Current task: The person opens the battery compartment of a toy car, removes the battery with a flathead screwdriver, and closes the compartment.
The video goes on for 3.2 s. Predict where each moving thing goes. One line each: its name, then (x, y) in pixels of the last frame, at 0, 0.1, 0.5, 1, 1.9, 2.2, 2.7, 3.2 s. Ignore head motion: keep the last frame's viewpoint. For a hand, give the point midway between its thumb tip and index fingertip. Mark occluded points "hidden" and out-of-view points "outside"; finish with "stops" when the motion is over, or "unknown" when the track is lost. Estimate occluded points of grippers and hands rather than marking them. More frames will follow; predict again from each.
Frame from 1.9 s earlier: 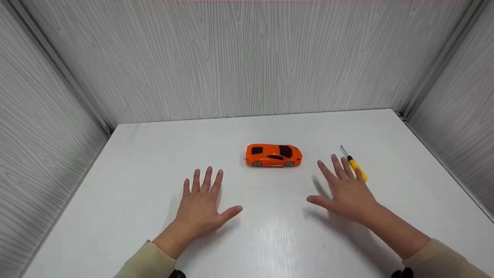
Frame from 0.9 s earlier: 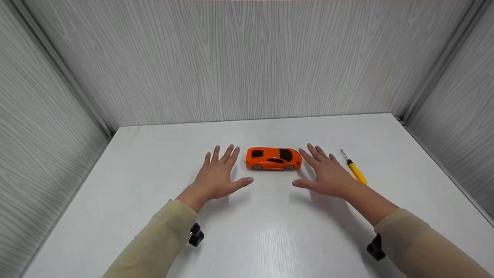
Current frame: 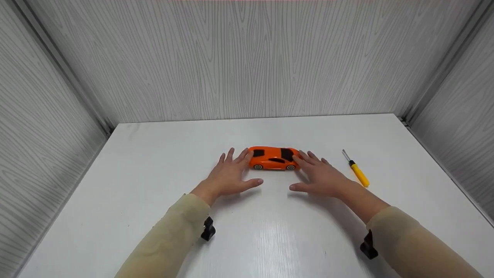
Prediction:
orange toy car: (273, 158) (273, 158) (271, 161) (269, 165) (270, 179) (271, 184) (272, 189) (273, 189)

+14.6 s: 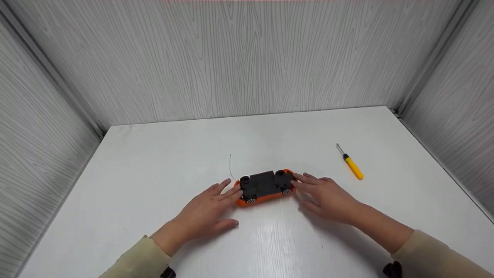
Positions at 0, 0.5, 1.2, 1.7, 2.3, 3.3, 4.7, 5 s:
left hand: (237, 204) (239, 211) (245, 222) (252, 229) (260, 232) (256, 201) (255, 193) (254, 194)
right hand: (293, 189) (289, 184) (281, 178) (275, 173) (271, 170) (277, 167) (269, 180) (269, 181)

